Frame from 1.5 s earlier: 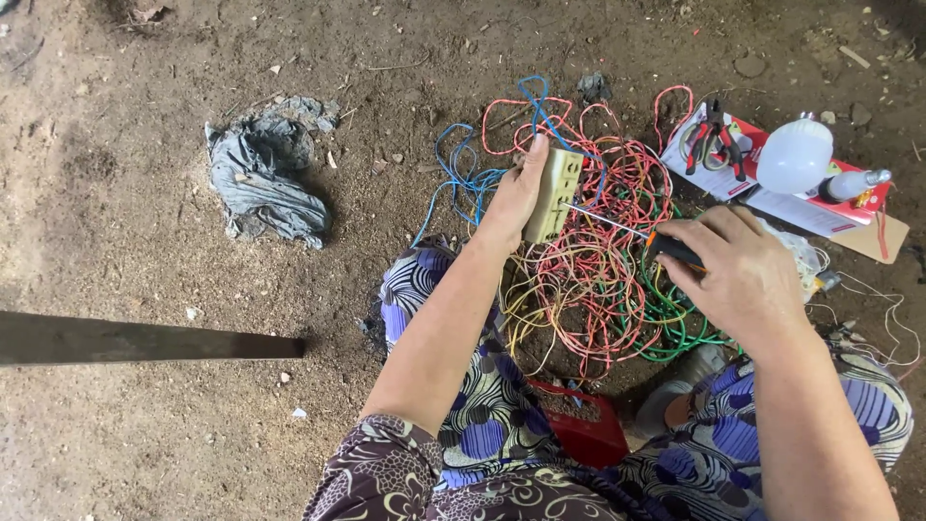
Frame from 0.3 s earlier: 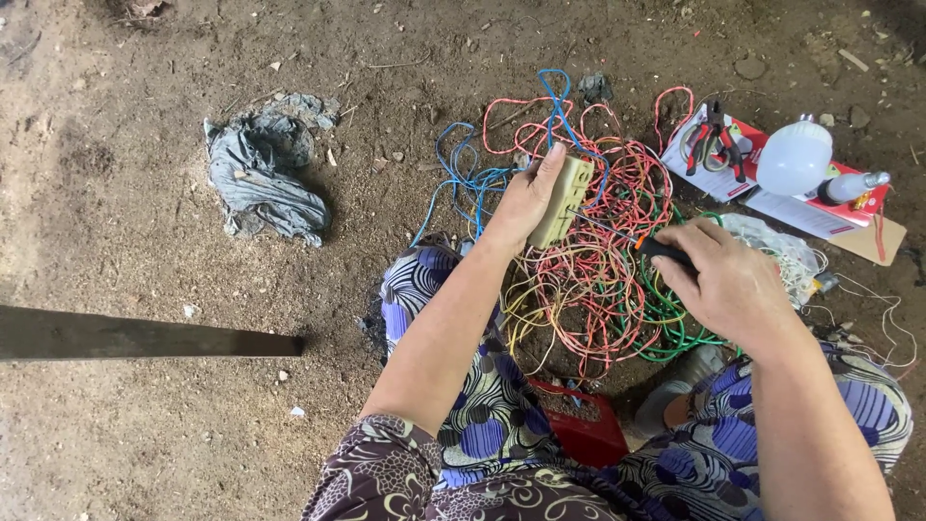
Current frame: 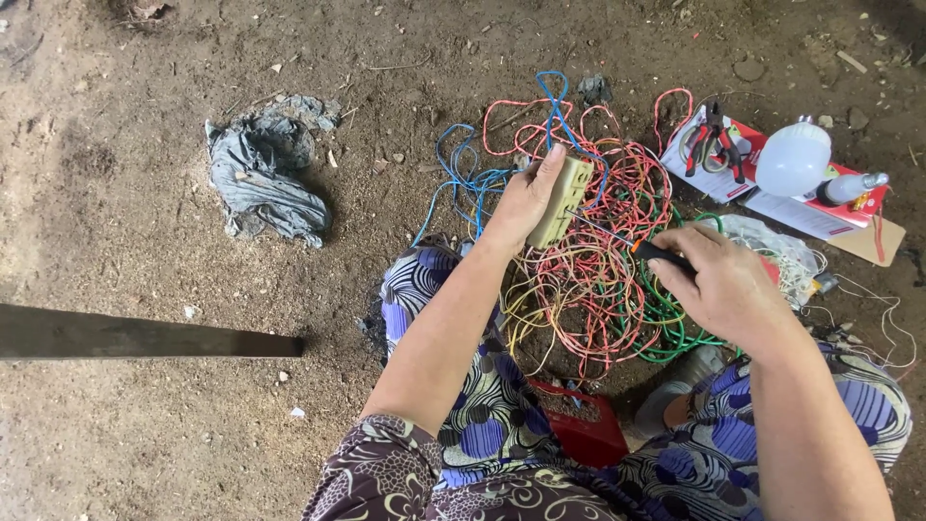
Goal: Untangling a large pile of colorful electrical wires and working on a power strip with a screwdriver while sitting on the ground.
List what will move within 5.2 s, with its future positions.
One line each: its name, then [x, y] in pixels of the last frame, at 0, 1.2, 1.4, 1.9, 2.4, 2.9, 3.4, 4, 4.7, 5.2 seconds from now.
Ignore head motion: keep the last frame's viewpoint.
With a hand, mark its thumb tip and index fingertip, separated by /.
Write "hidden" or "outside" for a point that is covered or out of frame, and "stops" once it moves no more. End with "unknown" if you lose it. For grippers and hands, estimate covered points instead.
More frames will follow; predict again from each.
cream power strip with blue cord: [561, 201] [565, 208] [565, 214] [571, 212] [564, 204] [565, 204] [563, 212] [563, 198] [552, 182] [564, 189]
orange and black screwdriver: [642, 249] [679, 225] [670, 232] [669, 235] [678, 229] [684, 221] [674, 214] [682, 218] [669, 240] [653, 237]
left hand: [561, 150]/[563, 181] [576, 155]/[575, 193] [581, 167]/[571, 203] [597, 169]/[584, 193] [574, 153]/[571, 183] [568, 146]/[573, 188] [571, 161]/[562, 182] [552, 142]/[558, 168] [523, 131]/[554, 158] [546, 137]/[558, 159]
right hand: [658, 265]/[663, 247] [702, 251]/[701, 222] [697, 259]/[695, 228] [683, 271]/[694, 232] [713, 239]/[700, 228] [700, 244]/[708, 221] [739, 222]/[722, 207] [710, 246]/[719, 223] [707, 262]/[711, 240] [682, 257]/[685, 231]

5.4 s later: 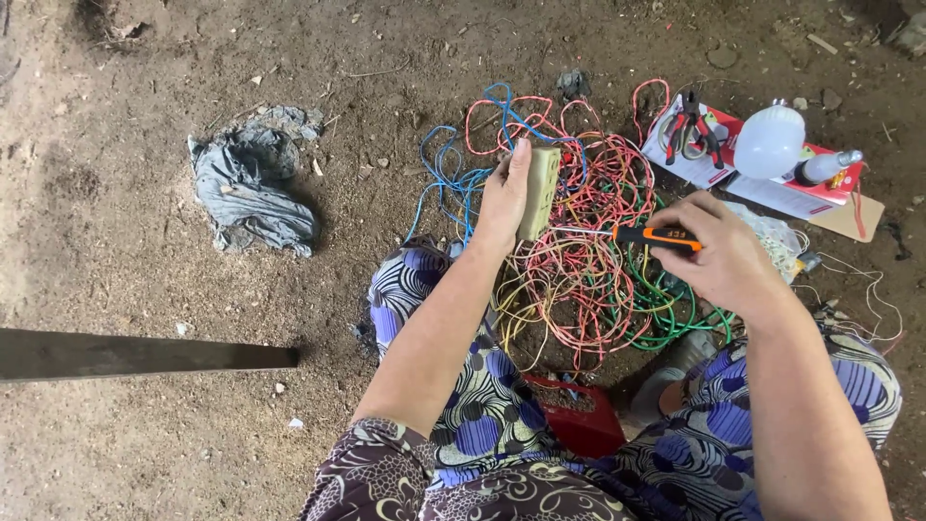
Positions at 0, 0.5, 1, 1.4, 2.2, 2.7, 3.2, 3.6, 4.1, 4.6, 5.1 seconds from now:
cream power strip with blue cord: [540, 192] [543, 192] [533, 180] [523, 176] [524, 181] [527, 184] [528, 184] [525, 182] [526, 178] stops
orange and black screwdriver: [622, 234] [622, 242] [636, 237] [645, 230] [632, 224] [622, 224] [622, 224] [625, 222] [628, 222] stops
left hand: [523, 145]/[532, 158] [531, 147]/[531, 157] [501, 133]/[532, 153] [478, 133]/[522, 145] [485, 137]/[519, 154] [494, 135]/[521, 155] [498, 137]/[522, 155] [492, 136]/[521, 154] [492, 134]/[519, 148] [484, 131]/[511, 143] [488, 132]/[509, 146]
right hand: [662, 251]/[654, 226] [655, 268]/[658, 241] [672, 238]/[680, 257] [687, 237]/[691, 236] [698, 223]/[685, 213] [686, 234]/[688, 232] [695, 220]/[690, 241] [691, 220]/[684, 227] [697, 214]/[698, 224] stops

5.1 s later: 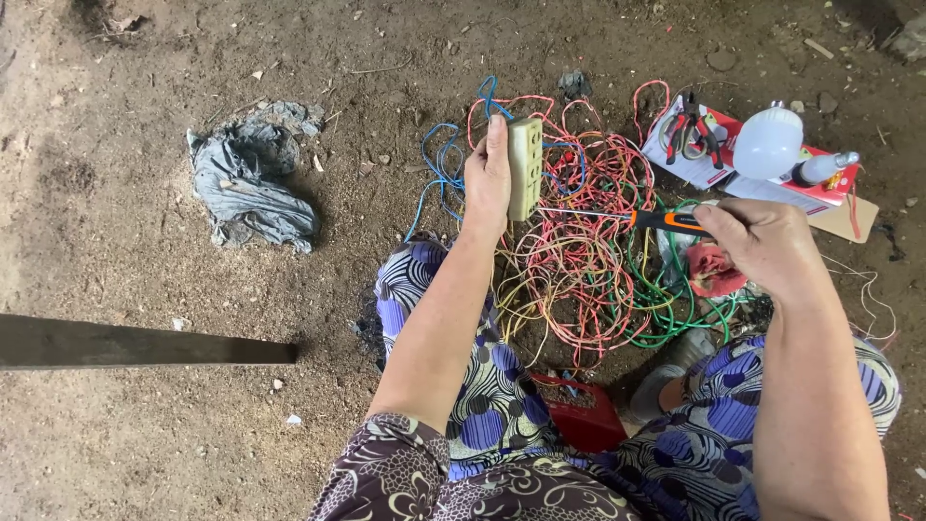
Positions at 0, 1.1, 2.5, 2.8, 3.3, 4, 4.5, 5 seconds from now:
cream power strip with blue cord: [525, 169] [533, 183] [444, 142] [510, 168] [554, 187] [577, 202] [553, 190] [546, 244]
orange and black screwdriver: [639, 219] [626, 232] [662, 238] [638, 240] [635, 255] [647, 271] [635, 301] [787, 245]
left hand: [496, 122]/[515, 138] [515, 141]/[523, 148] [390, 106]/[439, 111] [455, 123]/[510, 133] [511, 138]/[552, 157] [567, 157]/[570, 171] [539, 136]/[549, 158] [536, 219]/[542, 223]
right hand: [708, 216]/[707, 216] [659, 230]/[661, 229] [662, 249]/[650, 251] [641, 254]/[622, 247] [634, 263]/[625, 246] [626, 257]/[609, 254] [618, 273]/[598, 273] [815, 205]/[796, 192]

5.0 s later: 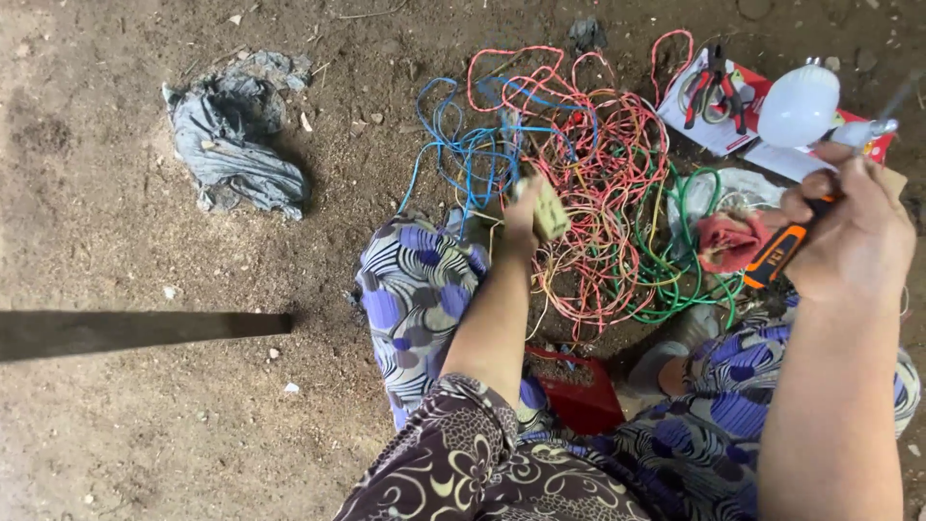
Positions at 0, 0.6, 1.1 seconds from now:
cream power strip with blue cord: [546, 208] [548, 247] [541, 251]
orange and black screwdriver: [817, 211] outside [909, 268]
left hand: [534, 181]/[541, 185] [532, 236]/[535, 241] [612, 258]/[610, 233]
right hand: [856, 165]/[834, 149] outside outside/[921, 228]

